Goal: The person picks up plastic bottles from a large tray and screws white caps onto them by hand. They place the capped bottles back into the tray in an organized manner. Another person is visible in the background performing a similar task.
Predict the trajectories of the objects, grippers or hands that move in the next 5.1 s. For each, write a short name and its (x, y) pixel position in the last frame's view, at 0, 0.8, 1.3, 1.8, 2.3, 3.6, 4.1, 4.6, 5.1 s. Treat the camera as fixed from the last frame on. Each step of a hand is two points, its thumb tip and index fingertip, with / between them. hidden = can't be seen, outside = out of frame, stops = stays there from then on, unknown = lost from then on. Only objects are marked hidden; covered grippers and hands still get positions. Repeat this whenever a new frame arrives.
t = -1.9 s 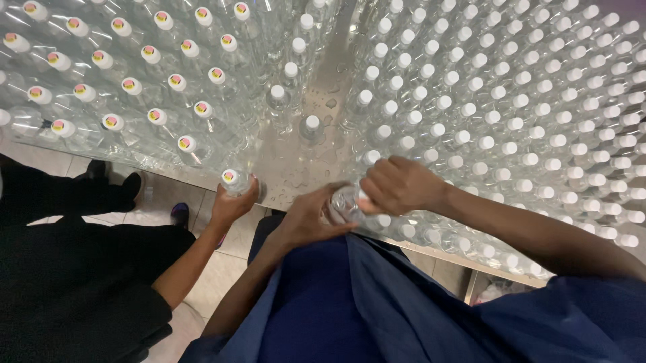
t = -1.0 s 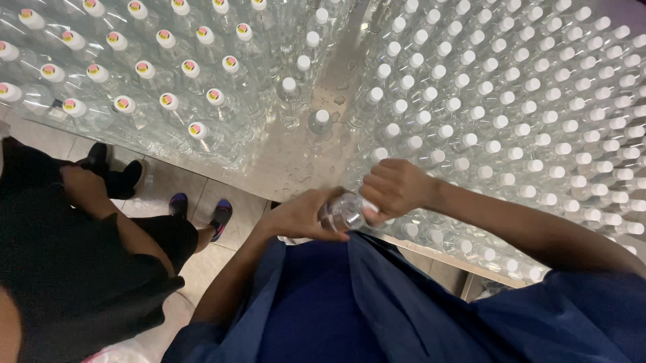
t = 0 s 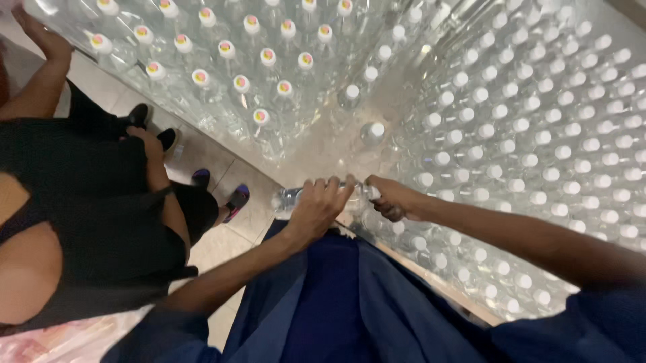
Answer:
clear bottle with stickered white cap: (323, 198) (224, 150) (227, 136) (229, 139) (68, 110) (108, 48) (99, 40) (80, 41) hidden
clear bottle with plain white cap: (371, 133) (359, 138) (358, 138) (342, 158) (348, 170) (372, 195) (370, 190) (364, 197) (350, 185)
left hand: (341, 196)/(351, 180) (249, 141)/(201, 137) (258, 148)/(203, 122) (251, 143)/(219, 128) (102, 103)/(56, 97) (120, 35)/(84, 17) (129, 60)/(73, 25) (109, 75)/(64, 47) (316, 238)/(305, 162)
right hand: (360, 177)/(384, 202) (369, 140)/(375, 129) (369, 143)/(376, 133) (349, 161)/(359, 148) (360, 173)/(370, 163) (381, 200)/(392, 197) (377, 195)/(388, 192) (371, 200)/(383, 198) (360, 201)/(367, 184)

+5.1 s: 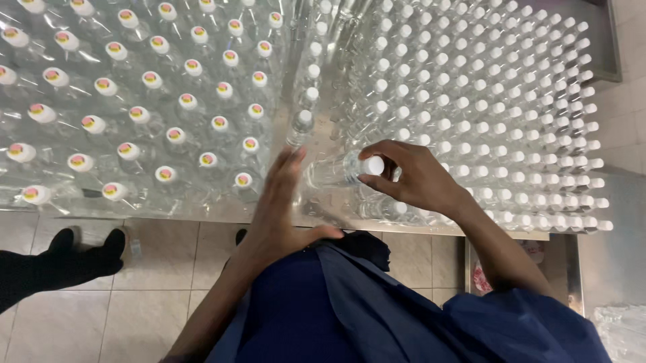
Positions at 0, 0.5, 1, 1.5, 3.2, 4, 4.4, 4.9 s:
clear bottle with plain white cap: (345, 169) (372, 219) (366, 218) (354, 202) outside stops
clear bottle with plain white cap: hidden hidden hidden hidden outside (384, 149) (375, 192) (373, 205)
left hand: (338, 242)/(291, 167) (395, 258)/(401, 215) (397, 251)/(391, 211) (372, 228)/(354, 202) (303, 216)/(302, 208) (389, 195)/(379, 155) (373, 230)/(376, 195) (384, 234)/(375, 195)
right hand: (365, 181)/(363, 160) (408, 232)/(411, 200) (398, 207)/(417, 208) (372, 187)/(395, 203) outside (401, 163)/(390, 135) (388, 195)/(401, 176) (395, 195)/(408, 190)

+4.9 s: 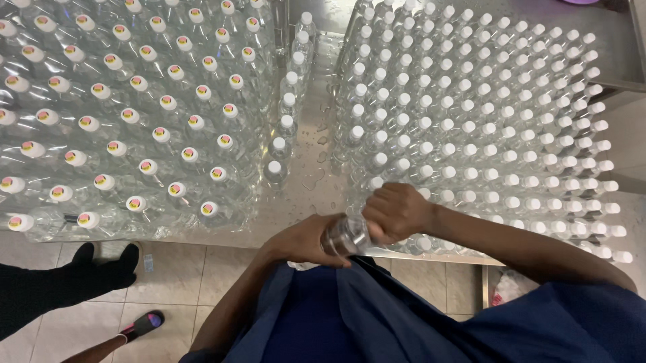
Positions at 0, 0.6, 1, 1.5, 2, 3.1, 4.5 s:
clear bottle with plain white cap: (338, 238) (323, 252) (304, 210) (266, 209) (264, 200) (281, 195) (281, 195)
clear bottle with plain white cap: hidden hidden hidden (352, 142) (353, 146) (393, 290) (389, 273)
left hand: (356, 265)/(352, 227) (340, 280)/(340, 255) (319, 221)/(309, 196) (294, 213)/(268, 198) (292, 205)/(251, 194) (416, 296)/(395, 247) (411, 293)/(390, 246)
right hand: (364, 228)/(380, 222) (358, 241)/(370, 236) (331, 183)/(354, 200) (282, 223)/(278, 208) (352, 156)/(350, 137) (410, 273)/(403, 247) (402, 242)/(422, 246)

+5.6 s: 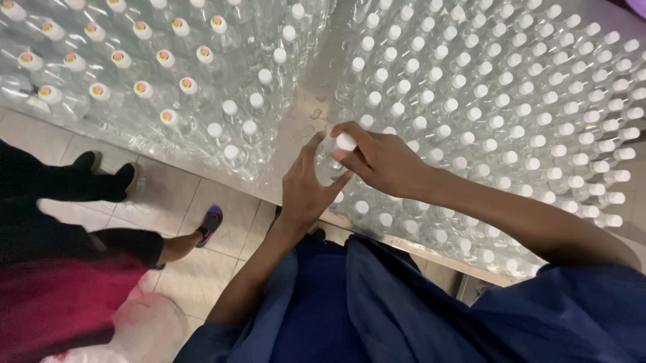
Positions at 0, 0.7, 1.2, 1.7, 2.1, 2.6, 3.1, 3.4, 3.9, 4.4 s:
clear bottle with plain white cap: (333, 158) (330, 20) outside outside stops
clear bottle with plain white cap: hidden hidden hidden hidden outside (311, 158) (325, 155) (332, 160) (338, 182) (337, 185)
left hand: (353, 180)/(323, 138) (300, 164)/(297, 135) (286, 153)/(295, 143) (285, 155)/(292, 144) (313, 101)/(294, 62) (328, 199)/(332, 150) (331, 180)/(327, 135) (338, 191)/(340, 145) (338, 208)/(349, 163) (345, 207)/(352, 164)

